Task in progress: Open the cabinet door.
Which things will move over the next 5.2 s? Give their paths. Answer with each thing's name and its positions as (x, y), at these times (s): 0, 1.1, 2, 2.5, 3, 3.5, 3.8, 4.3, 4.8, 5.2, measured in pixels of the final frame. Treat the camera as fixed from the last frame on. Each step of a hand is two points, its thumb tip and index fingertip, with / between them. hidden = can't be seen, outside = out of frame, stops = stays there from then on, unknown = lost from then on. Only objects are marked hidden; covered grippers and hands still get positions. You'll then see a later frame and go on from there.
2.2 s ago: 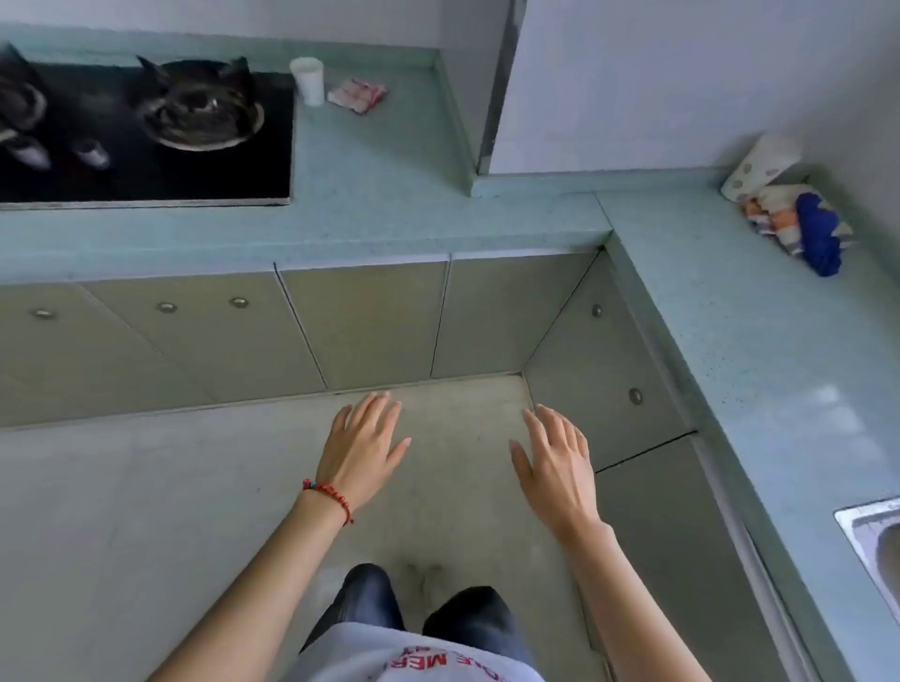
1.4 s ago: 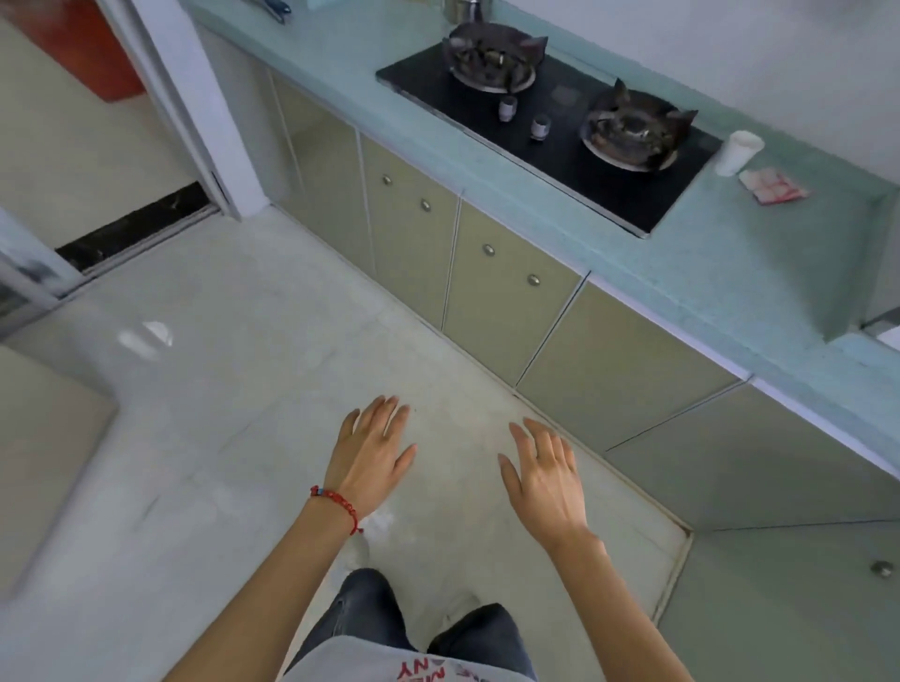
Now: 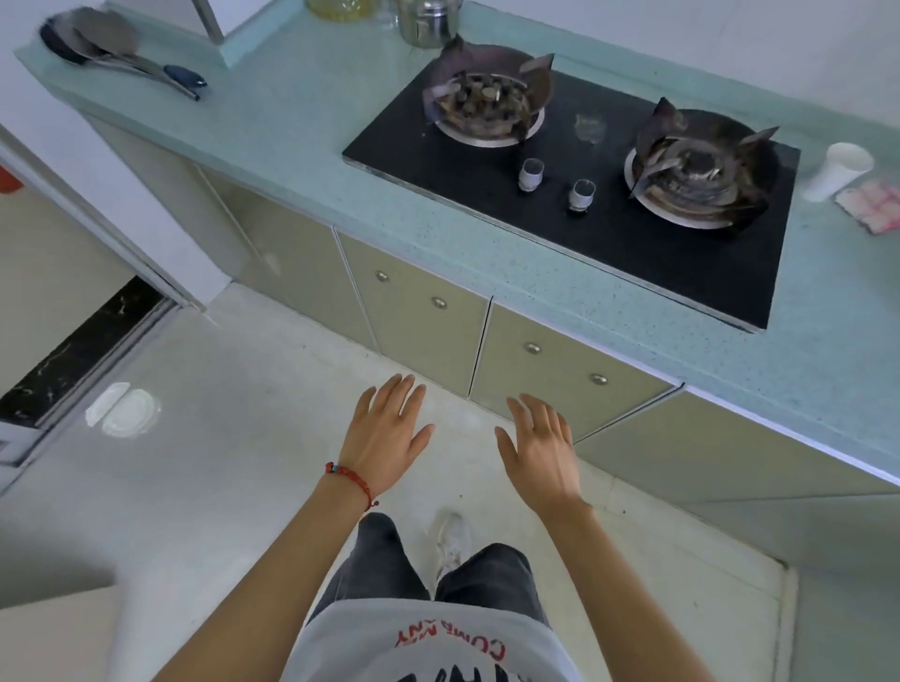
olive cabinet door with two vents: (418, 318) (418, 318) (408, 315) (393, 314) (385, 319) (380, 319) (379, 318) (368, 321) (360, 326) (353, 330)
olive cabinet door with two vents: (562, 373) (562, 373) (563, 383) (579, 398) (578, 413) (579, 421) (577, 426) (584, 440) (585, 460) (590, 468)
left hand: (426, 422)/(411, 403) (467, 301)/(467, 295) (472, 298)/(475, 281) (449, 323)/(452, 316) (443, 332)/(428, 336) (422, 347)/(406, 343) (414, 352)/(399, 348) (381, 369)/(371, 365) (347, 377)/(339, 377) (317, 380)/(310, 380)
right hand: (502, 427)/(513, 411) (500, 316)/(509, 307) (493, 311)/(505, 302) (486, 346)/(490, 345) (481, 358)/(487, 379) (482, 387)/(490, 400) (487, 410)/(496, 422) (504, 457)/(516, 463) (532, 508)/(542, 511) (551, 537)/(562, 539)

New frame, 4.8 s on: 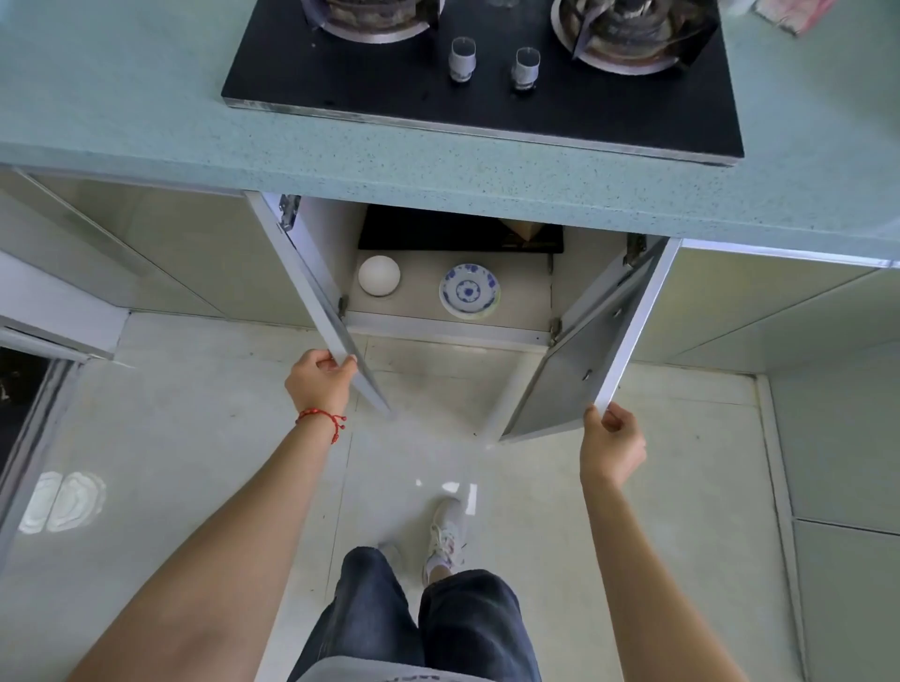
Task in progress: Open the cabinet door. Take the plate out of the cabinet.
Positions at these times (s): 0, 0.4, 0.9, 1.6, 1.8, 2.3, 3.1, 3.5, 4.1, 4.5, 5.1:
olive cabinet door with two vents: (319, 304) (307, 313) (298, 319) (295, 339) stops
olive cabinet door with two vents: (593, 352) (598, 360) (608, 366) (633, 384) stops
left hand: (351, 356)/(341, 360) (319, 372)/(310, 375) (301, 380)/(296, 389) (303, 447)/(294, 427) (329, 452)/(320, 425) (417, 385)/(403, 360) (456, 308)/(446, 298) (451, 296)/(442, 287) (452, 294)/(444, 281) (451, 299)/(439, 289) (447, 296)/(439, 292)
right hand: (596, 409)/(603, 408) (625, 427)/(630, 425) (661, 456)/(665, 445) (489, 474)/(502, 454) (484, 473)/(500, 451) (520, 393)/(533, 366) (519, 314)/(530, 301) (501, 310)/(511, 299) (491, 311)/(497, 302) (493, 310)/(499, 302) (485, 302)/(488, 296)

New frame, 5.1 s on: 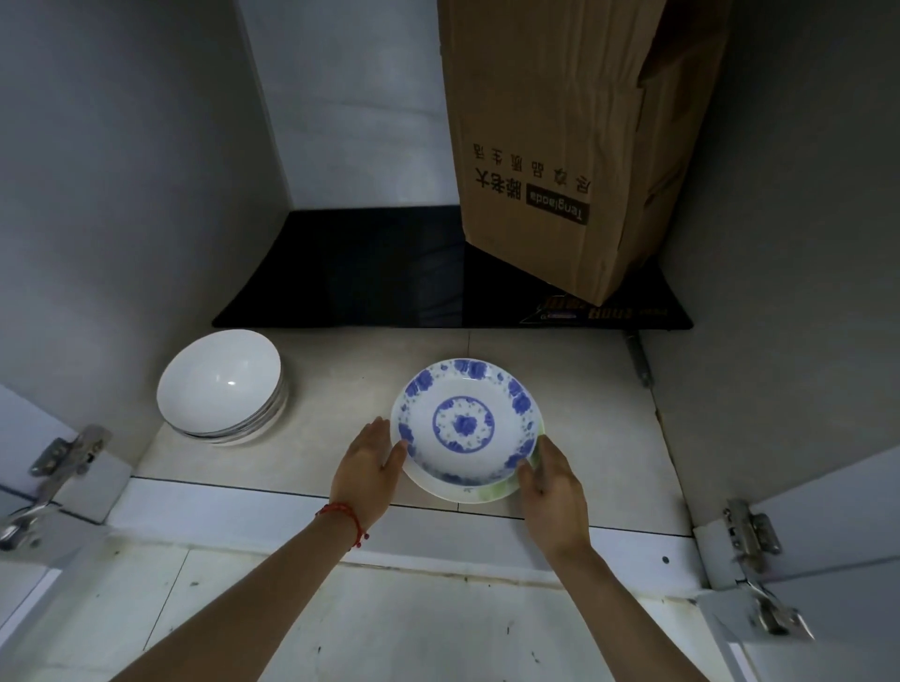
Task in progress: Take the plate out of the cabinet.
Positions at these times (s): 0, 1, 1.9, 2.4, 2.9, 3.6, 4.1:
blue and white floral plate: (464, 423) (465, 441) (467, 432) (491, 436) (520, 442) (668, 575) hidden
left hand: (410, 433)/(393, 424) (416, 449)/(412, 432) (402, 442)/(410, 419) (418, 452)/(415, 412) (428, 456)/(423, 400) (501, 606)/(486, 499) unknown
right hand: (518, 452)/(522, 433) (518, 461)/(530, 435) (530, 449)/(531, 429) (572, 459)/(563, 433) (615, 484)/(613, 450) outside/(866, 613) unknown

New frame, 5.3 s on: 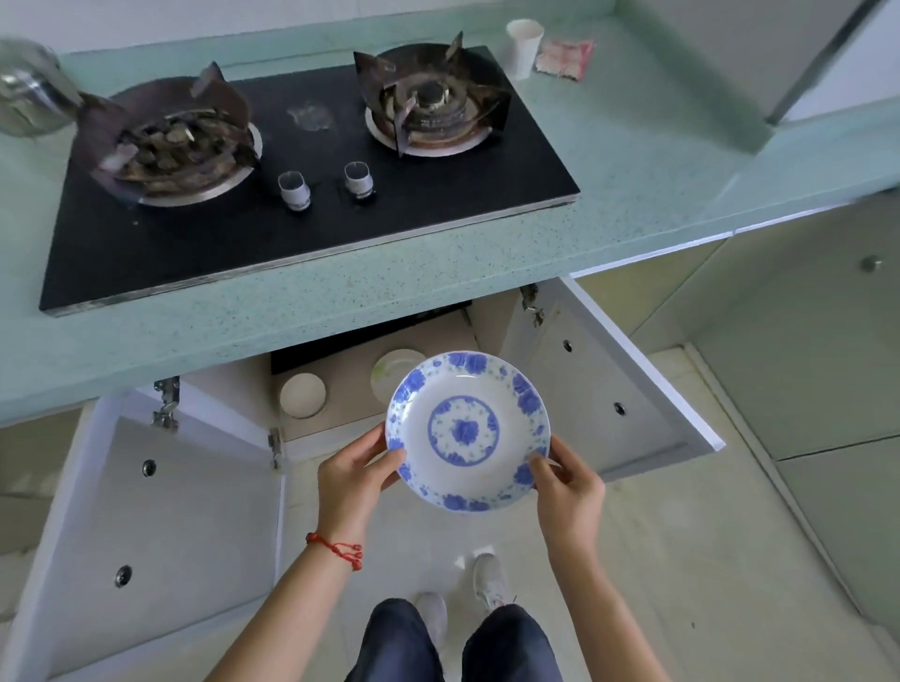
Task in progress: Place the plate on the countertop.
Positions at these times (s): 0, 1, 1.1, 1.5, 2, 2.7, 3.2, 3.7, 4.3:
blue and white floral plate: (467, 430) (770, 524) (813, 549) outside outside outside outside outside outside
left hand: (405, 450)/(403, 418) (679, 499)/(693, 463) (717, 517)/(731, 476) outside outside outside outside outside outside
right hand: (536, 456)/(533, 428) (845, 611)/(874, 577) (889, 647)/outside outside outside outside outside outside outside

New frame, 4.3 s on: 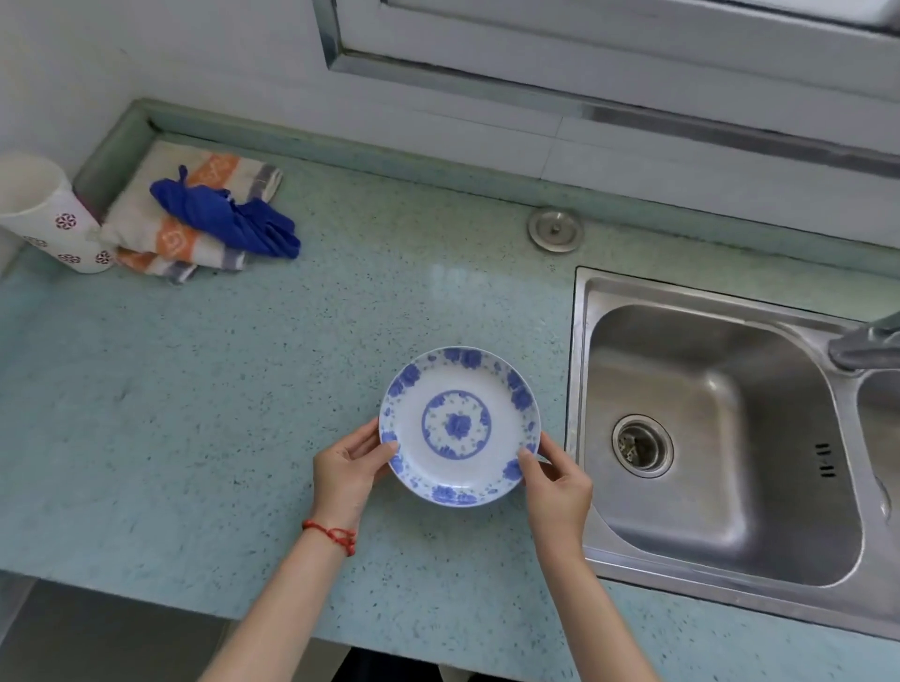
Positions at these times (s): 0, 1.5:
blue and white floral plate: (458, 426) (457, 405)
left hand: (398, 448)/(385, 419) (396, 424)/(385, 402)
right hand: (522, 451)/(534, 421) (520, 424)/(527, 403)

